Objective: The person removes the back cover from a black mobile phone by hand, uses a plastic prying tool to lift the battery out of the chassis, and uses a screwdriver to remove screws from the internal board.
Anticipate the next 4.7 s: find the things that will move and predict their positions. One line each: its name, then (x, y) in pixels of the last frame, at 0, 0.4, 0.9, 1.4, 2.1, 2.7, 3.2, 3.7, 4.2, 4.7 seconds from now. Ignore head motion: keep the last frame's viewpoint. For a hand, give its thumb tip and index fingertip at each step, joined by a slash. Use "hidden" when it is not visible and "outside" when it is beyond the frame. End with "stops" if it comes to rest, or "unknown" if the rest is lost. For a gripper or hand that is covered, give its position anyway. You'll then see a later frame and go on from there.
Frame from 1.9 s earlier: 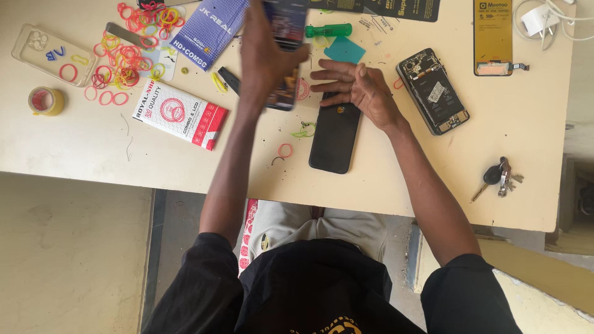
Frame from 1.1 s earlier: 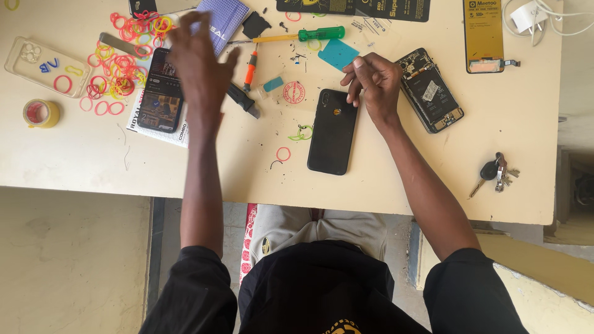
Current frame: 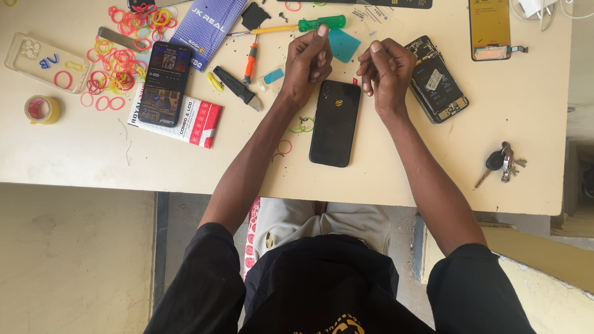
black phone body: (335, 123) (335, 123) (334, 120) (333, 115) (348, 72) (346, 82) (345, 82) (305, 76) (308, 82) (309, 83)
black phone back cover: (335, 123) (335, 123) (334, 120) (333, 115) (348, 72) (346, 82) (345, 82) hidden hidden hidden
left hand: (322, 29)/(316, 59) (315, 27)/(313, 52) (309, 27)/(311, 51) (292, 25)/(303, 48) (312, 34)/(342, 37) (319, 40)/(342, 50) (321, 40)/(343, 47) (302, 29)/(336, 15) (280, 25)/(359, 21) (279, 27)/(350, 30)
right hand: (376, 42)/(367, 63) (329, 108)/(365, 71) (321, 143)/(345, 76) (322, 127)/(347, 68) (340, 63)/(349, 47) (342, 70)/(348, 56) (346, 69)/(349, 59) (404, 40)/(374, 62) (383, 38)/(359, 63) (382, 39)/(359, 64)

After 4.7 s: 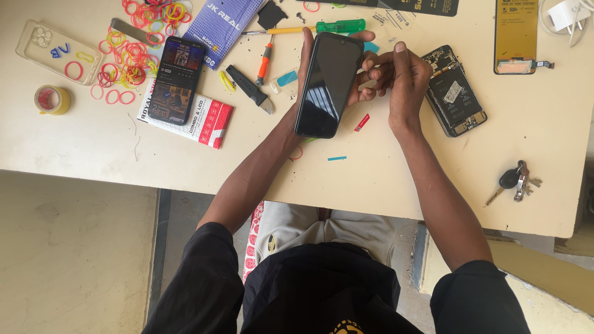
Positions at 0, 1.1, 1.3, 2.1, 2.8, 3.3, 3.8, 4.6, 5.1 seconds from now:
black phone body: (328, 85) (344, 45) (337, 54) (340, 61) (343, 57) (362, 82) (354, 89) (351, 93) (355, 96)
left hand: (299, 27)/(372, 33) (338, 34)/(332, 19) (348, 44)/(317, 27) (325, 41)/(321, 32) (328, 30)/(322, 27) (383, 98)/(362, 14) (366, 110)/(365, 32) (368, 112)/(372, 40) (371, 114)/(373, 38)
right hand: (404, 44)/(377, 68) (372, 71)/(373, 59) (375, 69)/(370, 55) (377, 70)/(366, 70) (376, 77)/(366, 74) (410, 57)/(396, 54) (388, 60)/(382, 72) (387, 64)/(382, 79) (393, 61)/(390, 78)

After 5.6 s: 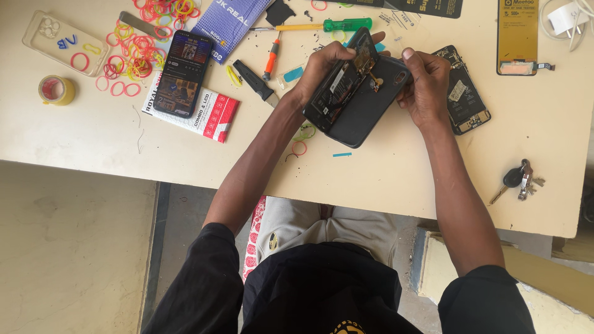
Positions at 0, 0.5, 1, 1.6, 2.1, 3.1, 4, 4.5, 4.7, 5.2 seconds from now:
black phone body: (341, 80) (342, 75) (324, 56) (329, 63) (333, 67) (354, 73) (328, 56) (343, 57) (353, 57) (370, 81)
black phone back cover: (371, 104) (382, 98) (372, 111) (356, 125) stops
left hand: (352, 55)/(380, 37) (343, 48)/(383, 27) (318, 32)/(354, 8) (314, 21)/(358, 13) (298, 16)/(359, 16) (324, 28)/(365, 22) (282, 20)/(328, 23) (294, 33)/(330, 8) (300, 37)/(327, 14) (353, 43)/(384, 64)
right hand: (408, 51)/(403, 76) (420, 48)/(411, 68) (398, 60)/(398, 84) (365, 100)/(365, 91) (358, 126)/(351, 121) (391, 62)/(390, 59) (370, 114)/(364, 111) (395, 64)/(393, 48) (400, 65)/(393, 50) (414, 60)/(404, 48)

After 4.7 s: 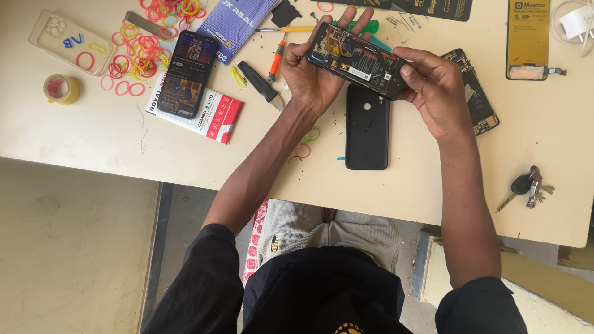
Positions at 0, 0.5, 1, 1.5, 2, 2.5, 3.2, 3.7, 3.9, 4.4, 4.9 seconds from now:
black phone body: (358, 60) (375, 85) (367, 75) (370, 74) (361, 59) (365, 63) (376, 86) (374, 100) (376, 93) (331, 85) (256, 97)
small orange screwdriver: (278, 58) (278, 58) (278, 58) (278, 58) (278, 58) (278, 58) (278, 58) (278, 58) (278, 58) (278, 58) (262, 61)
left hand: (305, 40)/(332, 18) (358, 46)/(389, 68) (348, 53)/(373, 57) (346, 52)/(372, 57) (335, 41)/(365, 42) (338, 41)/(371, 43) (357, 86)/(380, 66) (356, 87)/(381, 75) (363, 78)/(385, 71) (316, 57)/(338, 59) (239, 79)/(266, 78)
right hand: (405, 69)/(398, 53) (419, 64)/(409, 52) (359, 111)/(369, 102) (360, 106)/(363, 106) (378, 122)/(378, 113) (381, 129)/(376, 121) (395, 85)/(397, 51) (453, 42)/(441, 49) (425, 54)/(423, 61) (333, 76)/(335, 74) (290, 61)/(272, 51)

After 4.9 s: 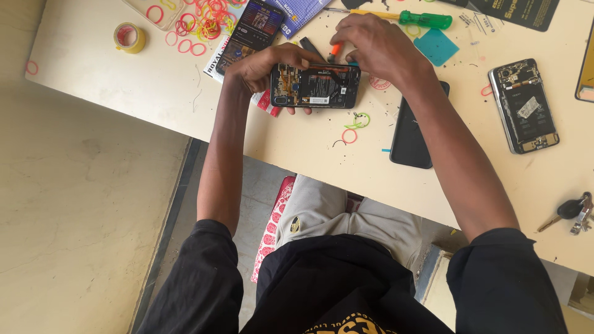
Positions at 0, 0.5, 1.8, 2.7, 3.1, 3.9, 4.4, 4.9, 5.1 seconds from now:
black phone body: (316, 85) (291, 65) (348, 66) (433, 97) (436, 96) stops
flat metal prying tool: hidden outside outside (526, 74) (519, 76) (491, 102) (492, 105) (489, 101) (494, 96)
small orange screwdriver: (335, 49) hidden hidden (378, 34) stops
left hand: (304, 65)/(328, 67) (276, 44)/(297, 42) (330, 44)/(354, 40) (421, 79)/(442, 78) (431, 72)/(445, 75) (434, 79)/(453, 80) (431, 80)/(446, 78) stops
right hand: (353, 53)/(337, 41) (286, 3)/outside outside (440, 95)/(445, 78) (447, 95)/(450, 86) (434, 116)/(438, 110) (439, 119)/(442, 114) (436, 118)/(441, 110) (438, 118)/(443, 103)

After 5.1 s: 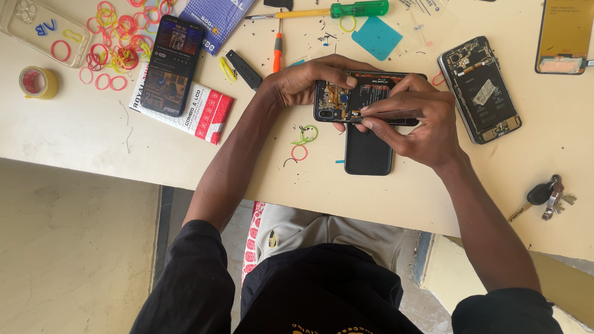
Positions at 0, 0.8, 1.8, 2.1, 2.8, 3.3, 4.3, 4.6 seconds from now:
black phone body: (369, 97) (369, 94) (372, 94) (372, 93) (371, 90) stops
flat metal prying tool: (394, 115) (396, 111) (391, 120) (392, 127) (408, 109) (396, 125) (388, 139) (386, 143)
left hand: (351, 83)/(374, 73) (355, 78)/(379, 69) (353, 80)/(376, 67) (353, 79)/(374, 67) (353, 74)/(376, 66) (354, 70)/(374, 66) (355, 68)/(376, 62) (355, 62)/(377, 65)
right hand: (368, 123)/(368, 108) (371, 116)/(369, 104) (367, 124)/(367, 115) (365, 125)/(367, 117) (375, 115)/(378, 107) (367, 124)/(369, 116) (418, 91)/(398, 86) (375, 119)/(364, 120)

